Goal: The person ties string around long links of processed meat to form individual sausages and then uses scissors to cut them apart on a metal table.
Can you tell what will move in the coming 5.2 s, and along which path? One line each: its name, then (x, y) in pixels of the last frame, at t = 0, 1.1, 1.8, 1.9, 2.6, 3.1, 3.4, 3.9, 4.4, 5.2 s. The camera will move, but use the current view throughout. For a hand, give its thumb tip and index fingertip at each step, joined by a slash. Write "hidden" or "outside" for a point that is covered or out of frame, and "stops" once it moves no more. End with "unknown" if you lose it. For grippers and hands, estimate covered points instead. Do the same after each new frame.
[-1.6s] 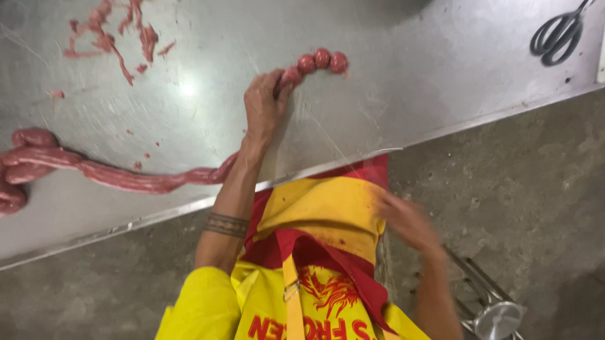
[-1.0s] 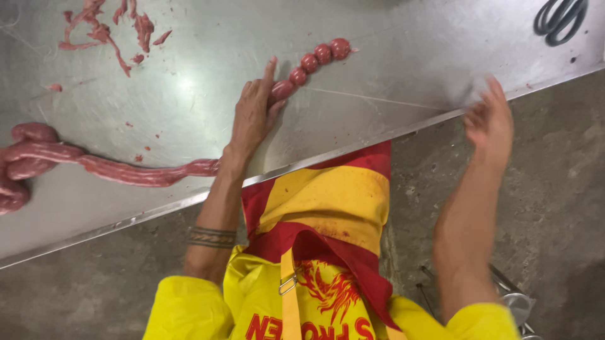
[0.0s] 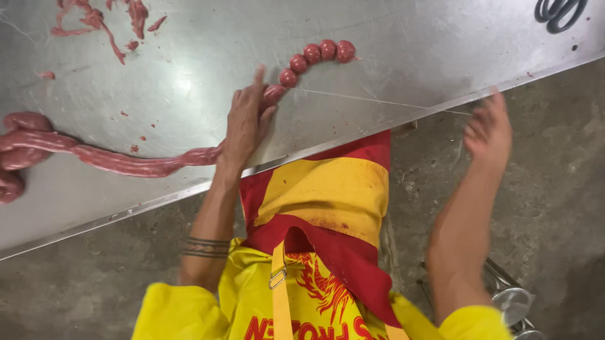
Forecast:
long stuffed sausage casing: (147, 167) (160, 165) (156, 148) (160, 157) (156, 159) (165, 164) (148, 161) (155, 163) (155, 161) (212, 121)
white tying string: (383, 101) (374, 86) (378, 140) (406, 130) (363, 176) (338, 126) (278, 164) (396, 209) (362, 78) (362, 78)
left hand: (275, 111)/(279, 77) (285, 108)/(277, 105) (284, 116)/(286, 110) (285, 118)/(287, 107) (290, 98)/(275, 71) (279, 97)/(266, 94) (287, 120)/(260, 92) (294, 108)/(278, 89) (139, 164)/(138, 156) (207, 143)/(197, 136)
right hand: (488, 107)/(496, 92) (387, 77)/(406, 49) (499, 210)/(502, 207) (533, 170)/(546, 158) (464, 274)/(455, 266) (374, 98)/(384, 74) (327, 237)/(316, 205) (463, 245)/(457, 239) (311, 105)/(322, 67) (263, 110)/(248, 84)

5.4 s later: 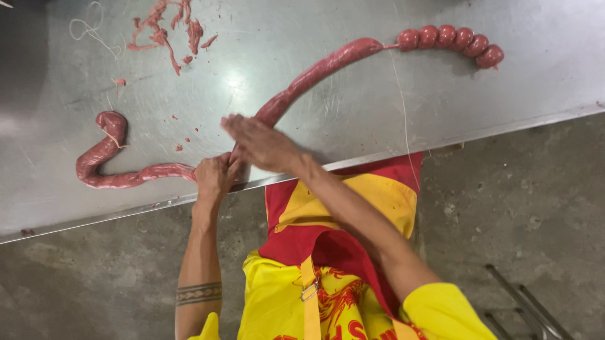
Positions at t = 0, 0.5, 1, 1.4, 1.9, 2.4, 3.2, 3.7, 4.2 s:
long stuffed sausage casing: (260, 121) (254, 138) (254, 134) (263, 119) (264, 137) (257, 133) (254, 135) (260, 144) (251, 136)
white tying string: (404, 109) (407, 135) (438, 149) (441, 102) (401, 87) (401, 127) (401, 168) (435, 110) (395, 163)
left hand: (243, 157)/(235, 161) (250, 159)/(240, 155) (385, 71)/(397, 62) (377, 74)/(409, 41) (379, 57)/(385, 37) (366, 82)/(385, 75) (353, 58)/(365, 46) (344, 85)/(348, 41) (329, 62)/(325, 38)
right hand: (234, 150)/(222, 116) (402, 49)/(421, 15) (493, 185)/(544, 179) (598, 253)/outside (363, 148)/(392, 111) (534, 268)/(539, 261) (476, 293)/(467, 279) (527, 117)/(547, 108) (463, 277)/(456, 259)

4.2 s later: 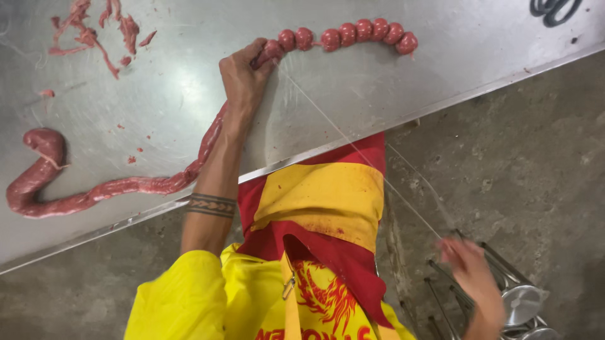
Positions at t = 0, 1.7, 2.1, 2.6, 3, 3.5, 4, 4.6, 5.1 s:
long stuffed sausage casing: (206, 149) (190, 186) (183, 178) (159, 190) (211, 110) (193, 132) (199, 129) (193, 132) (166, 149)
white tying string: (359, 153) (329, 86) (297, 155) (363, 153) (383, 114) (374, 163) (374, 83) (359, 157) (400, 162)
left hand: (274, 63)/(265, 40) (252, 114)/(227, 77) (236, 98)/(227, 84) (238, 132)/(249, 113) (221, 115)/(200, 100) (276, 84)/(286, 50) (278, 87)/(265, 37) (263, 65)/(256, 39) (264, 88)/(279, 79)
right hand: (436, 253)/(428, 237) (392, 74)/(406, 60) (347, 197)/(337, 171) (464, 184)/(465, 178) (387, 26)/(409, 5) (467, 252)/(459, 237) (441, 58)/(466, 44) (458, 245)/(448, 241) (489, 239)/(482, 231)

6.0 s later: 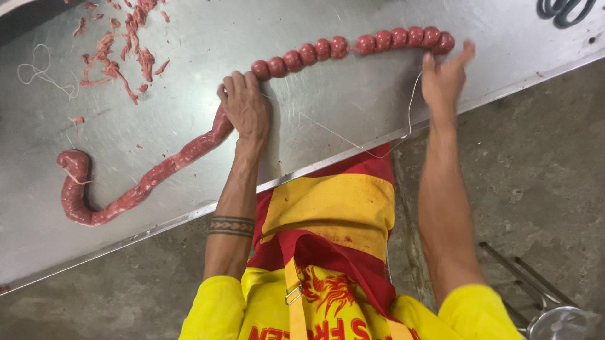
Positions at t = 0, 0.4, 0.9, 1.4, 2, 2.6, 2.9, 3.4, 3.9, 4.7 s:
long stuffed sausage casing: (199, 148) (167, 151) (192, 130) (179, 148) (173, 155) (185, 144) (179, 161) (185, 139) (156, 166) (125, 186)
white tying string: (359, 147) (400, 148) (387, 113) (360, 151) (353, 90) (355, 158) (369, 170) (344, 121) stops
dark-handled scissors: (565, 9) (565, 9) (565, 9) (565, 9) (565, 9) (565, 9) (565, 9) outside (325, 128) (367, 94)
left hand: (252, 86)/(254, 83) (253, 71)/(251, 90) (268, 93)/(271, 89) (256, 92)/(253, 83) (239, 94)/(228, 73) (256, 85)/(253, 58) (262, 64)/(267, 63) (251, 114)/(239, 104) (235, 126)/(231, 116) (250, 126)/(220, 98)
right hand: (431, 57)/(469, 39) (572, 253)/(582, 239) (369, 39)/(382, 28) (492, 245)/(487, 236) (443, 56)/(465, 35) (469, 241)/(459, 227) (466, 251)/(460, 247) outside (402, 116)/(381, 132) (423, 88)/(427, 89)

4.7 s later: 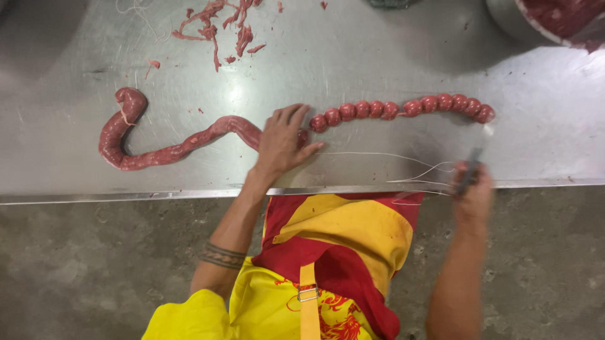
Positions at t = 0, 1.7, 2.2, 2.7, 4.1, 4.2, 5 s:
long stuffed sausage casing: (184, 148) (167, 168) (172, 184) (171, 175) (174, 159) (174, 160) (168, 159)
dark-handled scissors: (471, 168) outside stops
left hand: (323, 144)/(310, 110) (234, 171)/(201, 138) (243, 180)/(215, 142) (226, 164)/(223, 155) (250, 137)/(241, 119) (251, 139)/(241, 118) (233, 131)/(227, 114)

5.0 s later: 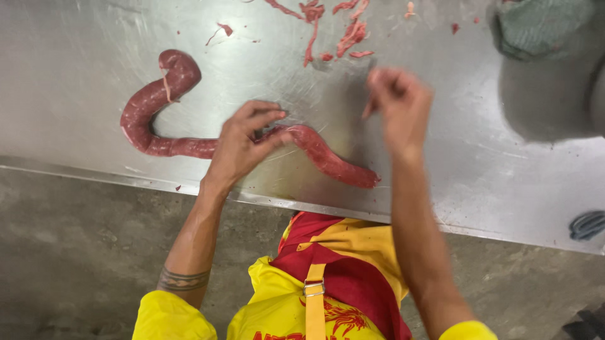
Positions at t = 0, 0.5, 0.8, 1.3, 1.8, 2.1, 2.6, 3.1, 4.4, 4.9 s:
long stuffed sausage casing: (200, 148) (193, 159) (193, 159) (310, 130) (385, 82) (418, 89) (355, 71) (349, 72) stops
white tying string: (405, 196) (405, 196) (405, 196) (415, 213) (422, 226) (438, 198) (414, 195) (402, 185) (399, 191) (416, 197)
left hand: (292, 138)/(288, 114) (300, 3)/(287, 6) (269, 50)/(258, 14) (314, 130)/(284, 120) (425, 189)/(434, 188) (437, 194)/(441, 182) (409, 163)/(403, 169) (379, 172)/(385, 156) (520, 86)/(508, 88) unknown

